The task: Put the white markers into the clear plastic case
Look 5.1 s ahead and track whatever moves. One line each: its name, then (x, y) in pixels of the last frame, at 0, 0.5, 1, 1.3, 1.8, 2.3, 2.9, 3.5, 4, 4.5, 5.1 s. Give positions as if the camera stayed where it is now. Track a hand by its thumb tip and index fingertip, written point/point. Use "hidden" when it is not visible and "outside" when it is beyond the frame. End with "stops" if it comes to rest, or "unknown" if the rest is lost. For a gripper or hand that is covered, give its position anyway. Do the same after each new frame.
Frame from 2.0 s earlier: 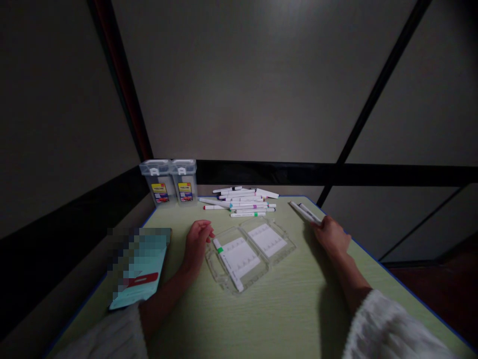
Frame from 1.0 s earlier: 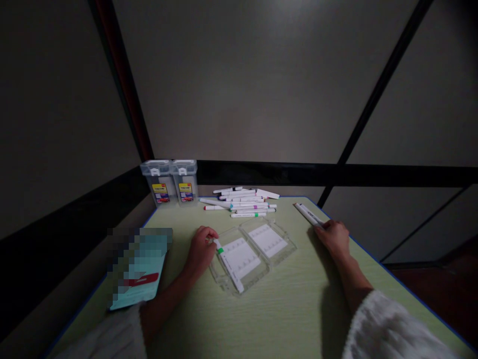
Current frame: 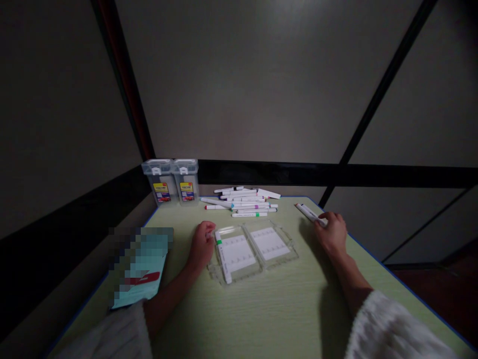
white marker with green band: (249, 214) (249, 214) (249, 215) (250, 223) (250, 224) (250, 224) (249, 224) (238, 224) (237, 226) (248, 228) (251, 230)
left hand: (211, 240)/(215, 229) (214, 241)/(220, 231) (214, 242)/(220, 232) (213, 242)/(220, 231) (213, 242)/(220, 232) (214, 241)/(220, 232) (219, 234)/(225, 228) (224, 236)/(229, 226) (222, 234)/(227, 231) (231, 242)/(234, 240) (245, 259)/(240, 261)
right hand: (315, 221)/(317, 218) (261, 218)/(261, 216) (251, 217)/(253, 216) (251, 216)/(254, 218) (250, 217)/(253, 220) (250, 215)/(253, 220) (252, 208)/(254, 217) (241, 207)/(249, 220) (245, 212)/(251, 221) (255, 226)/(257, 226) (243, 238)/(240, 241)

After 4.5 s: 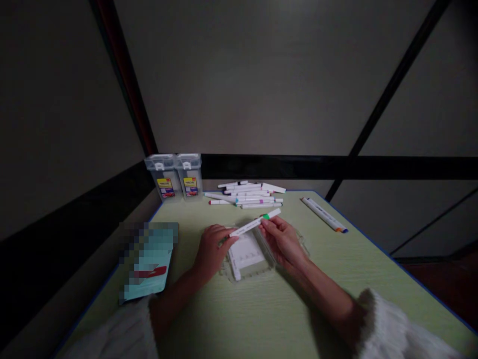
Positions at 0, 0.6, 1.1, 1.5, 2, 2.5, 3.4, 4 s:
white marker with green band: (255, 223) (256, 225) (240, 234) (246, 234) stops
left hand: (236, 236)/(240, 234) (250, 253)/(246, 255) (228, 227)/(226, 223) (224, 223)/(230, 234) (226, 223)/(234, 233) (225, 223)/(234, 232) (225, 223)/(231, 232) (227, 225)/(229, 229)
right hand: (261, 221)/(263, 221) (249, 233)/(245, 235) (247, 234)/(249, 250) (262, 220)/(258, 236) (260, 223)/(263, 231) (260, 224)/(262, 232) (262, 221)/(258, 234) (261, 223)/(258, 235)

